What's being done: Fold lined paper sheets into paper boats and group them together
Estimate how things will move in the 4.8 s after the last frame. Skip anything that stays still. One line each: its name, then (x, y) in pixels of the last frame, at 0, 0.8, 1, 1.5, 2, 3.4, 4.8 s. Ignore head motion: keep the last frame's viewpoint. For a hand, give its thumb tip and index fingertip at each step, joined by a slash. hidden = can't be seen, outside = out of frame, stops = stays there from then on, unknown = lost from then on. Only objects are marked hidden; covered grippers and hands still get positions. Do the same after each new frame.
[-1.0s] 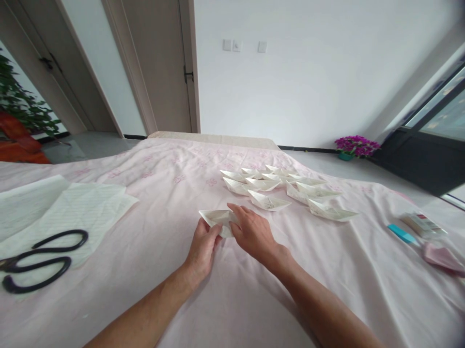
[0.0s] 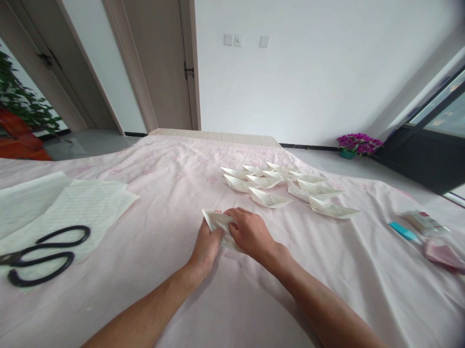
folded paper boat: (221, 224) (215, 215) (222, 214) (308, 184) (306, 186) (292, 197) (286, 195)
left hand: (227, 229)/(227, 219) (217, 221)/(215, 209) (223, 217)/(221, 208) (240, 225)/(244, 217) (269, 207)/(276, 202) (262, 207)/(267, 209) (216, 236)/(225, 234)
right hand: (235, 225)/(224, 219) (237, 227)/(231, 219) (247, 223)/(242, 226) (323, 194)/(317, 193) (328, 197)/(322, 195) (316, 204)/(304, 199) (248, 232)/(239, 229)

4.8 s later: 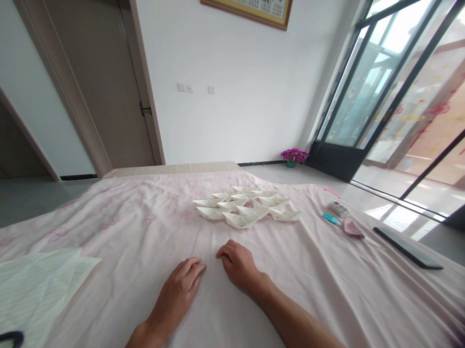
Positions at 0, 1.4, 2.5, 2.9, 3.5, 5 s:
creased lined paper sheet: (40, 285) (40, 285) (40, 285) (3, 302) outside hidden
left hand: (198, 274)/(207, 268) (198, 274)/(206, 269) (139, 257)/(147, 247) (67, 271)/(48, 260) (52, 292)/(44, 271) unknown

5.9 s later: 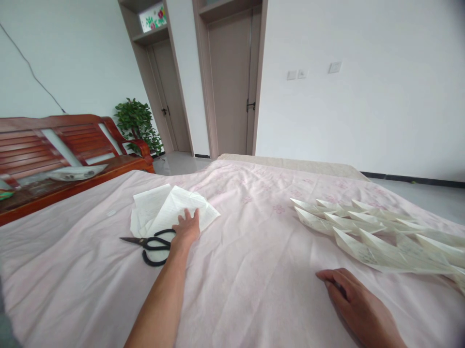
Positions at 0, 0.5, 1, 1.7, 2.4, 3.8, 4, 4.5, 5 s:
creased lined paper sheet: (180, 211) (178, 211) (178, 211) (223, 197) (298, 270) (315, 238) (306, 238) (311, 273) (304, 276)
left hand: (193, 228)/(197, 211) (187, 221)/(193, 209) (183, 217)/(188, 206) (213, 205)/(214, 190) (270, 249)/(268, 239) (274, 247)/(270, 230) (265, 239)/(260, 220) (265, 258)/(271, 250) (261, 266)/(267, 256)
right hand: (327, 282)/(320, 278) (327, 282)/(320, 278) (327, 282)/(320, 278) (331, 283)/(322, 281) (339, 279)/(335, 256) (344, 280)/(337, 278) (362, 284)/(351, 276) (349, 299)/(334, 282) (343, 303)/(330, 289)

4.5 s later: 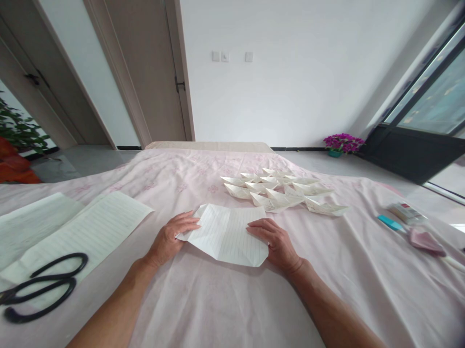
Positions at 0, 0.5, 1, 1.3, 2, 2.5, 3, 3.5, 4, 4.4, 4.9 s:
creased lined paper sheet: (227, 234) (225, 238) (225, 225) (225, 223) (228, 226) (226, 226) (221, 225) (224, 226) stops
left hand: (195, 237)/(200, 228) (193, 245)/(199, 234) (194, 229)/(191, 235) (194, 225)/(185, 236) (196, 232)/(205, 228) (223, 260)/(230, 237) (223, 259)/(231, 237) (220, 256)/(225, 234) (199, 234)/(195, 217) (193, 227)/(182, 208) (192, 227)/(179, 205)
right hand: (255, 239)/(246, 232) (254, 243)/(246, 237) (256, 232)/(260, 234) (255, 227)/(265, 235) (258, 224)/(259, 211) (255, 230)/(250, 227) (246, 235)/(240, 220) (233, 253)/(233, 228) (254, 241)/(254, 223) (258, 225)/(261, 209) (260, 227)/(258, 211)

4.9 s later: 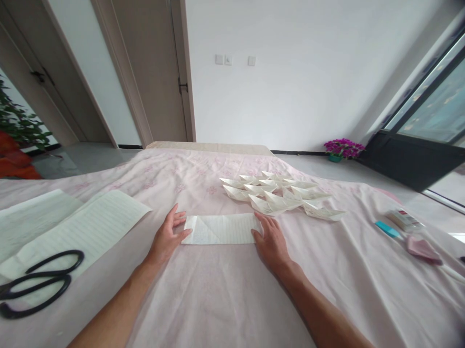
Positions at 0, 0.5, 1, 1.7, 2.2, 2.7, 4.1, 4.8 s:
creased lined paper sheet: (222, 229) (224, 234) (221, 223) (226, 254) (224, 262) (225, 232) (218, 231) (216, 230)
left hand: (190, 227)/(177, 205) (190, 229)/(182, 204) (183, 221)/(178, 206) (200, 252)/(211, 247) (210, 255)/(213, 259) (204, 244)/(207, 243) (212, 226)/(207, 209) (201, 220)/(195, 214)
right hand: (257, 229)/(255, 213) (258, 228)/(256, 216) (252, 241)/(245, 237) (259, 231)/(261, 207) (242, 242)/(233, 237) (244, 243)/(244, 243) (230, 235)/(233, 216) (232, 232)/(235, 214)

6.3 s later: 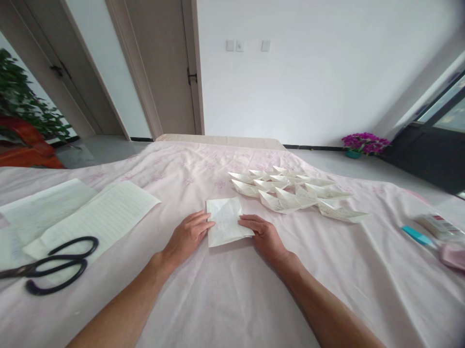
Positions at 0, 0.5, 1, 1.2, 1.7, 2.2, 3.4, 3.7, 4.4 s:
creased lined paper sheet: (227, 221) (226, 219) (228, 219) (226, 218) (225, 216) (224, 216) (226, 217) (227, 230) (228, 233)
left hand: (206, 228)/(216, 223) (207, 231)/(213, 234) (215, 234)/(220, 231) (215, 234)/(219, 231) (214, 235)/(217, 234) (215, 237)/(224, 235) (215, 239)/(222, 235) (217, 239)/(218, 231) (227, 256)/(225, 234)
right hand: (256, 234)/(237, 223) (253, 236)/(237, 222) (255, 234)/(239, 225) (246, 242)/(234, 235) (239, 225)/(247, 236) (240, 225)/(241, 223) (250, 226)/(246, 216) (241, 234)/(237, 232) (222, 216)/(223, 199)

